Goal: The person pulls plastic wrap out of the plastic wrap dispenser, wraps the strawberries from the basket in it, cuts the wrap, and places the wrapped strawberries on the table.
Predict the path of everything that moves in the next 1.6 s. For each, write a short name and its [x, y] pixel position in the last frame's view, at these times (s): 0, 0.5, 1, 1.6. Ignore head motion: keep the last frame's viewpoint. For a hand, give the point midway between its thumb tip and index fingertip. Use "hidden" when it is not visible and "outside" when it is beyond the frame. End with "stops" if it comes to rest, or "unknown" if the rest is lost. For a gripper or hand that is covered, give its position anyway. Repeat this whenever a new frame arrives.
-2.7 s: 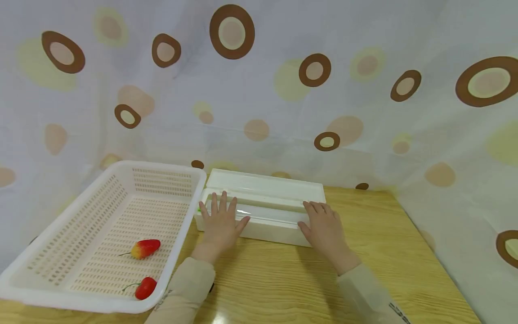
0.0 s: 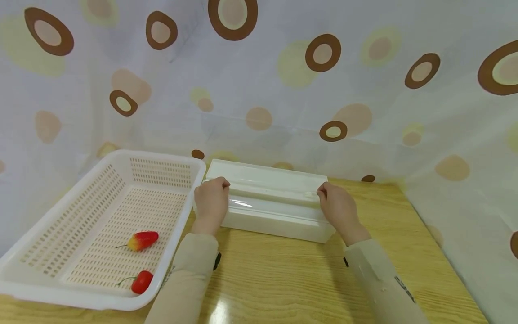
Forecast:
left hand: [237, 186] [237, 180] [236, 174] [236, 167]
right hand: [322, 192] [324, 189] [325, 185] [327, 181]

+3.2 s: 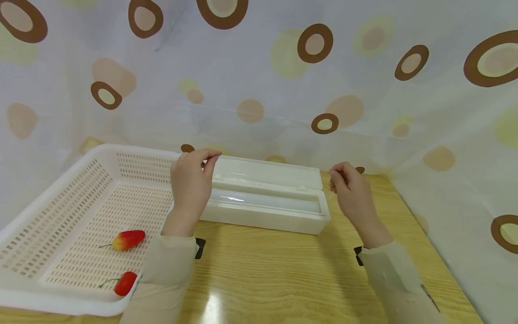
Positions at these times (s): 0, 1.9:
clear plastic wrap sheet: [271, 182] [255, 248]
right hand: [333, 172] [326, 274]

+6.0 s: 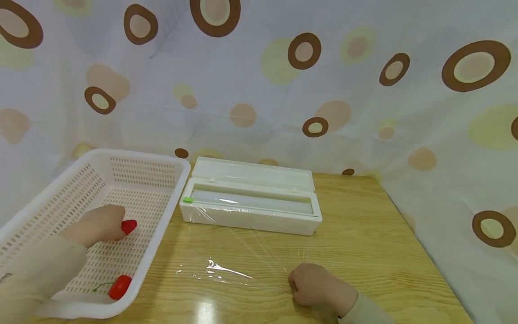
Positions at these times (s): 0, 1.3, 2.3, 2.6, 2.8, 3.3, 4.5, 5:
red and yellow strawberry: hidden [253, 247] [248, 253] [248, 253] [247, 256] [246, 254] [243, 250] [244, 249]
clear plastic wrap sheet: [244, 250] [260, 251] [256, 248] [256, 246] [256, 244] [257, 245] [250, 238] [250, 237]
right hand: [303, 287] [303, 286] [309, 274] [310, 270] [311, 262] [303, 256] [257, 253] [259, 250]

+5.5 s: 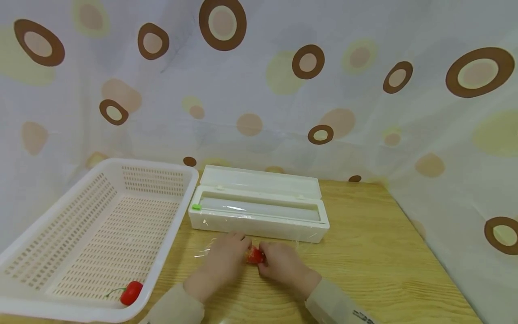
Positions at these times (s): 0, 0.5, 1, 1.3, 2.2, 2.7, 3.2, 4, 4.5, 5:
red and yellow strawberry: [254, 255] [252, 252] [254, 245] [254, 241] [254, 237] [259, 233] stops
clear plastic wrap sheet: [257, 243] [256, 242] [256, 237] [256, 235] [255, 233] [258, 230] stops
left hand: [249, 247] [246, 243] [247, 234] [247, 237] [244, 235] [249, 225] [250, 230] [256, 232] [254, 230] [251, 226]
right hand: [268, 258] [265, 254] [265, 242] [268, 240] [266, 236] [266, 230] stops

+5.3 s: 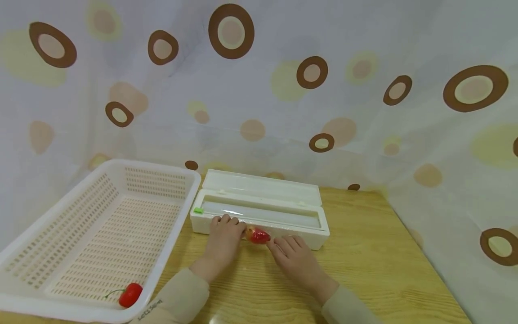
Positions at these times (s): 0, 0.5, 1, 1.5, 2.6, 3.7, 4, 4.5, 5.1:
clear plastic wrap sheet: [258, 232] [258, 232] [253, 232] [251, 235] [249, 233] [228, 235] [222, 235] [222, 235] [239, 239]
green sliding cutter: [198, 211] [198, 211] [198, 211] [198, 211] [198, 211] [200, 211] [200, 213] [203, 211] [226, 215]
left hand: [251, 230] [252, 231] [244, 226] [211, 220] [205, 217] [210, 220] [213, 219] [208, 218] [209, 218]
right hand: [276, 239] [276, 235] [264, 230] [263, 234] [262, 234] [212, 210] [211, 213] [221, 211] [238, 214]

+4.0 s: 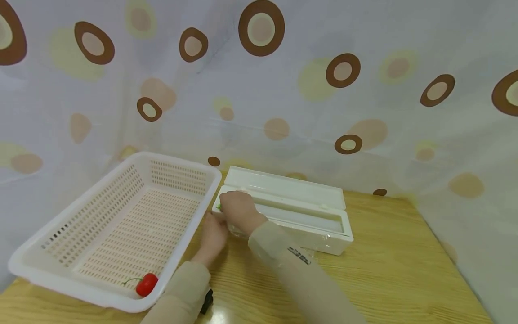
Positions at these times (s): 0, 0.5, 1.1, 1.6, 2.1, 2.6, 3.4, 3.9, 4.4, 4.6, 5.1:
clear plastic wrap sheet: [240, 233] [240, 234] [256, 238] [264, 240] [266, 240] [269, 242] stops
green sliding cutter: [219, 209] [223, 207] [245, 213] [260, 216] [264, 216] [275, 218] [284, 220] [298, 222] [308, 225] [314, 226] [319, 227]
right hand: [231, 210] [241, 209] [257, 213] [270, 217] [274, 217] [284, 220] [294, 222] [307, 225] [316, 228] [322, 230] [327, 231]

